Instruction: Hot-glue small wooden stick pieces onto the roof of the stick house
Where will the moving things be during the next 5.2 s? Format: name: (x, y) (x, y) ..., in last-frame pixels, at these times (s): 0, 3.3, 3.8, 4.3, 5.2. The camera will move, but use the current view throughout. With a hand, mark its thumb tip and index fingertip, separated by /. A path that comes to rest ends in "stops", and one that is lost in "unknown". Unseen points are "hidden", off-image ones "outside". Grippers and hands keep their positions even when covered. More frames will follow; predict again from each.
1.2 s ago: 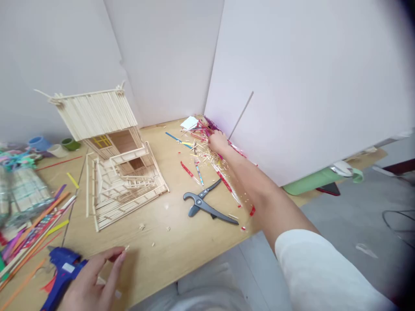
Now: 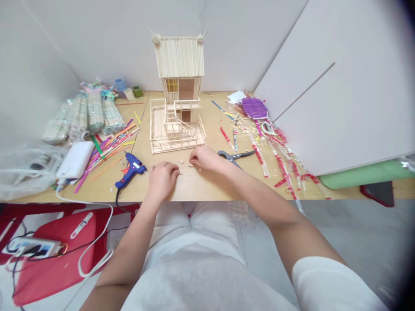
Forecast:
purple stick panel: (255, 108) (254, 92) (253, 95) (244, 104) (244, 104)
white-handled scissors: (267, 129) (284, 95) (284, 91) (266, 118) (264, 121)
right hand: (194, 161)/(191, 165) (280, 102)/(278, 99) (285, 98)/(281, 92) (264, 128)/(262, 119) (222, 232)/(218, 218)

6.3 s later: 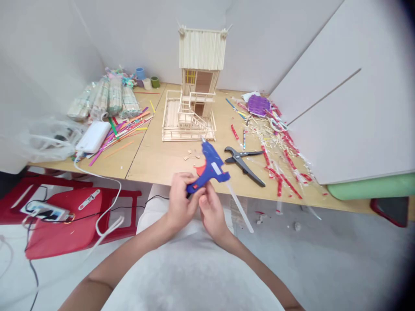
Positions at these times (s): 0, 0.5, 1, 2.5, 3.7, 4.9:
blue hot glue gun: (211, 166) (248, 164) (247, 122) (203, 38) (205, 37) (209, 31)
left hand: (199, 188)/(196, 182) (192, 163)/(192, 159) (185, 158)/(187, 159) (162, 150)/(163, 152) (162, 151)/(163, 152) (160, 147)/(162, 149)
right hand: (200, 196)/(196, 176) (230, 173)/(230, 164) (243, 122)/(230, 123) (200, 19)/(195, 53) (200, 20)/(198, 55) (212, 10)/(200, 44)

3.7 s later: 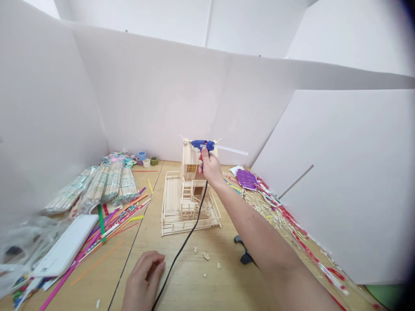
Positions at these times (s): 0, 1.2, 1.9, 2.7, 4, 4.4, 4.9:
blue hot glue gun: (204, 146) (209, 146) (248, 214) (242, 217) (244, 216) (243, 218) (266, 230)
left hand: (163, 262)/(163, 261) (162, 258)/(163, 259) (188, 144)/(190, 142) (189, 142)/(191, 142) (187, 139)/(187, 140) (189, 141)/(189, 143) (173, 143)/(174, 138)
right hand: (204, 146)/(200, 159) (216, 148)/(204, 157) (260, 220)/(235, 224) (252, 222)/(229, 226) (256, 222)/(231, 227) (253, 224)/(229, 226) (284, 240)/(248, 240)

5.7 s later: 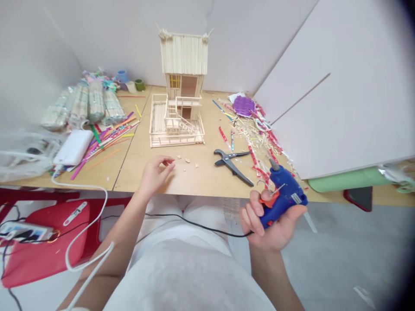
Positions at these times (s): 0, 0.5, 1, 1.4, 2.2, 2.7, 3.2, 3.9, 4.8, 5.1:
blue hot glue gun: (284, 192) (265, 180) (259, 164) (239, 96) (191, 31) (192, 33) (191, 35) (192, 35) (193, 34) (192, 32)
small wooden stick piece: (179, 157) hidden hidden hidden (161, 137) stops
left hand: (173, 163)/(173, 161) (185, 160)/(187, 158) (188, 160)/(188, 162) (185, 153)/(189, 151) (162, 138)/(162, 138) (163, 139)/(164, 138) (162, 139)/(164, 138) (163, 139)/(164, 139) (163, 139)/(164, 138) (161, 136)/(163, 135)
right hand: (309, 204)/(265, 199) (282, 186)/(249, 187) (269, 168)/(239, 171) (250, 95)/(221, 107) (196, 14)/(186, 52) (194, 22)/(186, 57) (192, 25)/(187, 58) (193, 25)/(189, 59) (194, 26)/(189, 59) (189, 27)/(189, 59)

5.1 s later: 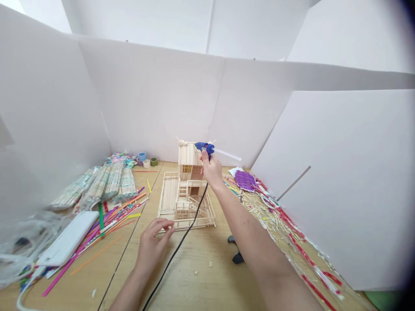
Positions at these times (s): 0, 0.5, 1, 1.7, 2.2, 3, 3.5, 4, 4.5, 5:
blue hot glue gun: (206, 149) (234, 178) (236, 193) (234, 195) (236, 196) (235, 196) (237, 186) (244, 192) (249, 197) (253, 197)
small wooden stick piece: (174, 225) (190, 146) (192, 142) (192, 142) (192, 142) (190, 144) stops
small wooden stick piece: hidden hidden hidden hidden hidden hidden (191, 164) (210, 198) (210, 202) (214, 203)
left hand: (173, 227)/(174, 224) (189, 150)/(190, 147) (190, 144)/(192, 143) (191, 144)/(191, 142) (191, 144)/(192, 142) (177, 133)/(177, 128) (190, 161)/(186, 152) (211, 197)/(203, 183) (210, 201)/(203, 190) (212, 202)/(203, 192)
right hand: (204, 148)/(202, 160) (243, 180)/(220, 184) (246, 196)/(221, 200) (244, 199)/(219, 202) (247, 200)/(221, 202) (245, 201)/(220, 205) (227, 192)/(223, 192) (212, 199)/(218, 194) (212, 203)/(219, 198) (218, 207)/(223, 199)

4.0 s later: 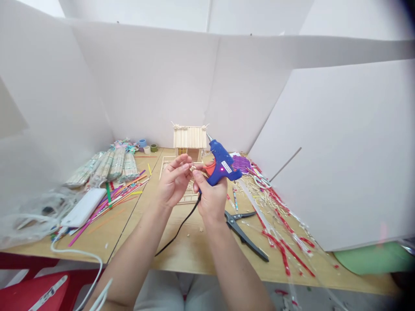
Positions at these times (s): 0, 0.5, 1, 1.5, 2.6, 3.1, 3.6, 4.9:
blue hot glue gun: (222, 163) (223, 166) (226, 165) (226, 169) (260, 244) (255, 241) (231, 202) (220, 184)
small wooden stick piece: (192, 168) (191, 170) (193, 170) (190, 173) hidden hidden hidden (188, 178)
left hand: (192, 166)/(187, 157) (189, 168)/(184, 160) (190, 168)/(183, 161) (182, 170)/(181, 164) (200, 233)/(201, 228) (201, 230)/(201, 230) (200, 206)/(202, 204) (188, 182)/(188, 179)
right hand: (194, 169)/(201, 166) (192, 171)/(200, 168) (196, 173)/(203, 168) (199, 177)/(205, 173) (245, 249)/(245, 246) (241, 247)/(240, 244) (216, 209)/(216, 209) (223, 189)/(205, 192)

